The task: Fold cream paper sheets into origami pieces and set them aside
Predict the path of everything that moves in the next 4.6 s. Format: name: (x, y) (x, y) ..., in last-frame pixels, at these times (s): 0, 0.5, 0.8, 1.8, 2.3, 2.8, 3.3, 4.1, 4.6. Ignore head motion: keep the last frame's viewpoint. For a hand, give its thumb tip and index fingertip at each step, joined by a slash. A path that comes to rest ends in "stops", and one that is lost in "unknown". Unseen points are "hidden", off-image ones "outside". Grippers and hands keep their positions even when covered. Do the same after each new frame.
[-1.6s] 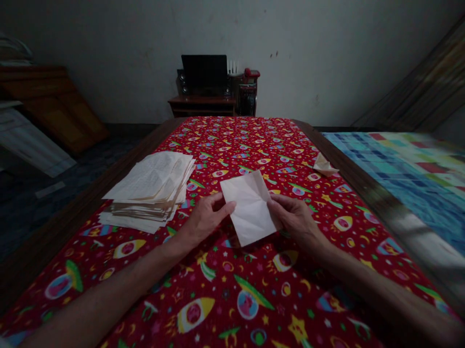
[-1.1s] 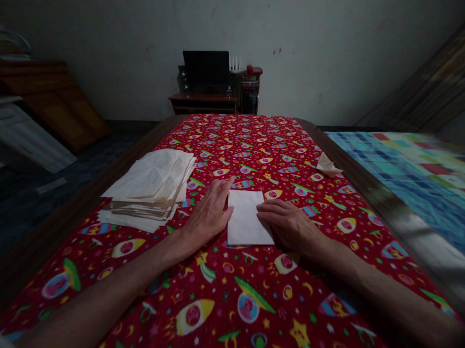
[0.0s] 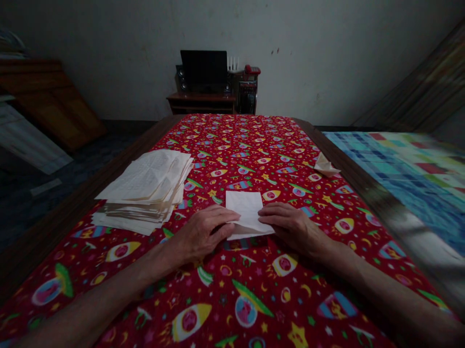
creased cream paper sheet: (246, 214) (245, 205) (244, 202) (247, 204) (247, 203) (244, 199) (244, 205) (238, 199) (244, 204)
left hand: (231, 226)/(241, 219) (231, 215)/(235, 202) (229, 207)/(229, 183) (237, 215)/(246, 206) (243, 225)/(255, 213) (243, 227)/(249, 221) (229, 230)/(241, 217) (247, 228)/(254, 212) (234, 223)/(236, 203)
right hand: (271, 224)/(259, 223) (267, 210)/(261, 214) (261, 203)/(265, 212) (261, 204)/(267, 211) (261, 205)/(266, 209) (246, 236)/(238, 211) (262, 246)/(255, 215) (245, 227)/(242, 202) (256, 224)/(254, 201)

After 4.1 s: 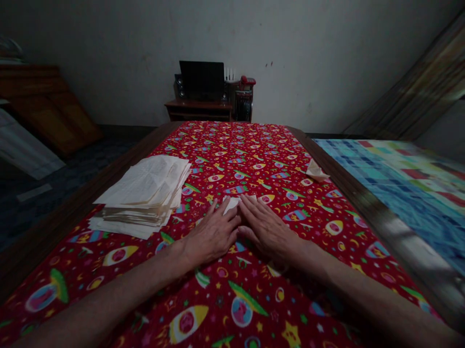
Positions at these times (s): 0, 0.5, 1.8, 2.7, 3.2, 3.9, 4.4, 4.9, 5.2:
creased cream paper sheet: (235, 203) (241, 208) (242, 208) (245, 213) stops
left hand: (243, 231)/(250, 216) (231, 227)/(233, 207) (220, 229)/(230, 218) (229, 233)/(239, 222) (233, 233)/(232, 238) (233, 223)/(226, 229) stops
right hand: (242, 230)/(239, 206) (252, 227)/(250, 205) (259, 212)/(260, 204) (255, 232)/(256, 237) (256, 232)/(254, 235) (260, 236)/(252, 236) (261, 236)/(254, 236) (267, 231)/(259, 231) (267, 237)/(256, 235)

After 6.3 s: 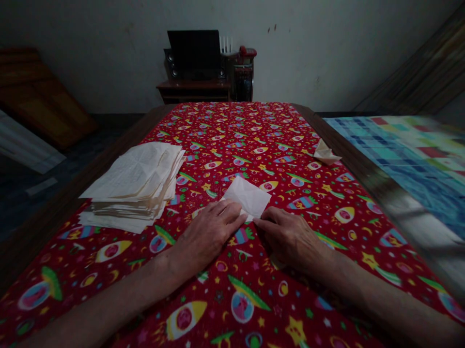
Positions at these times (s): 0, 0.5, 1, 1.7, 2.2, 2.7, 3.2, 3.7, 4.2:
creased cream paper sheet: (246, 199) (244, 201) (242, 201) (242, 202) (240, 203) (253, 219) (250, 217) (249, 217) (244, 217)
left hand: (233, 228)/(249, 218) (209, 231)/(236, 217) (219, 237)/(244, 222) (208, 237)/(228, 227) (213, 233)/(230, 225) (230, 210)/(238, 209) (228, 231)/(242, 225) (220, 232)/(240, 223) (217, 239)/(239, 229)
right hand: (264, 230)/(254, 228) (263, 228)/(256, 228) (262, 232)/(250, 225) (259, 231)/(255, 229) (264, 194)/(259, 185) (275, 242)/(265, 234) (274, 246)/(261, 235) (254, 262)/(245, 259) (253, 230)/(259, 241)

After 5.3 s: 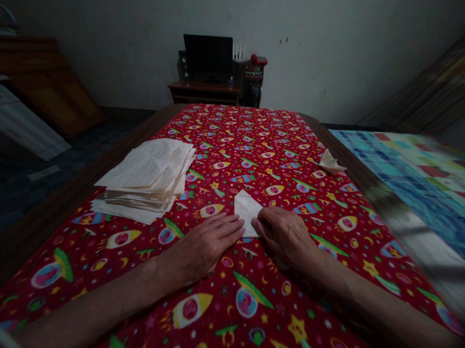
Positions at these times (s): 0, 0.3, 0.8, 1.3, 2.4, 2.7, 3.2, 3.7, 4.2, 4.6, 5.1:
creased cream paper sheet: (247, 215) (247, 214) (247, 214) (248, 214) (247, 214) (253, 216) (254, 218) (248, 212) (253, 216) (255, 221) (254, 220)
left hand: (222, 245)/(246, 232) (223, 243)/(247, 232) (222, 242)/(248, 233) (222, 243)/(248, 233) (226, 244)/(246, 236) (226, 246)/(246, 235) (226, 243)/(247, 235) (220, 244)/(244, 237) (241, 224)/(243, 229) (244, 216)/(257, 199) (244, 215)/(256, 197)
right hand: (257, 222)/(264, 230) (257, 221)/(264, 230) (257, 220)/(263, 228) (257, 220)/(262, 228) (258, 228)/(254, 223) (256, 273)/(245, 242) (290, 269)/(271, 247) (259, 264)/(249, 227) (262, 237)/(260, 230) (276, 233)/(277, 213) (276, 230)/(278, 228)

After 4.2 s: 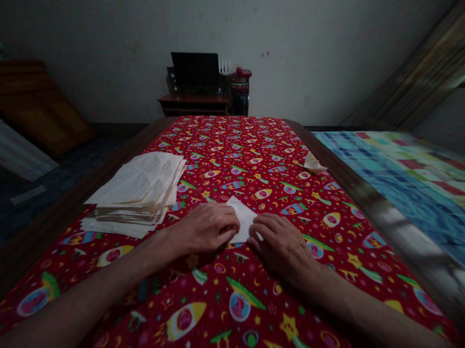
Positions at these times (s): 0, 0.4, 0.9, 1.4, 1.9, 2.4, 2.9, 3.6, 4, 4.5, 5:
left hand: (232, 230)/(234, 234) (235, 222)/(246, 204) (235, 220)/(246, 202) (236, 218)/(246, 195) (231, 207)/(232, 215) (221, 213)/(231, 214) (239, 252)/(254, 230) (233, 241)/(243, 222) (230, 240)/(237, 220) (244, 251)/(249, 231) (236, 246)/(251, 233)
right hand: (252, 241)/(251, 234) (265, 236)/(265, 216) (265, 233)/(268, 230) (262, 234)/(266, 235) (264, 241)/(260, 244) (258, 251)/(251, 240) (260, 249)/(250, 241) (254, 265)/(243, 234) (260, 258)/(250, 244) (261, 254)/(255, 250) (263, 249)/(256, 249)

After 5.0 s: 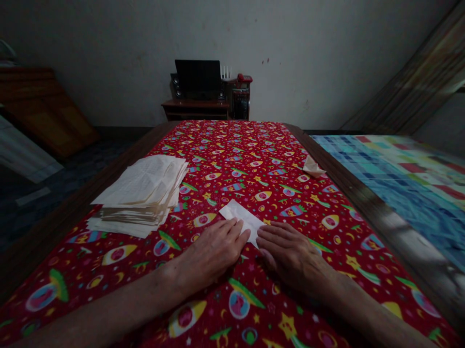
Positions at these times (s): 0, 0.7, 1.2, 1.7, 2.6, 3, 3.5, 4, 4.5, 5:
left hand: (236, 246)/(250, 233) (239, 244)/(244, 242) (242, 239)/(243, 241) (243, 241)/(247, 238) (228, 217)/(233, 203) (233, 227)/(238, 227) (231, 243)/(239, 230) (229, 227)/(230, 231) (225, 220)/(222, 229) (220, 221)/(217, 228)
right hand: (262, 249)/(256, 250) (263, 253)/(255, 246) (266, 244)/(258, 227) (265, 246)/(258, 242) (265, 222)/(272, 234) (266, 227)/(266, 228) (256, 244)/(250, 236) (262, 234)/(257, 237) (263, 222)/(268, 231) (263, 222)/(268, 230)

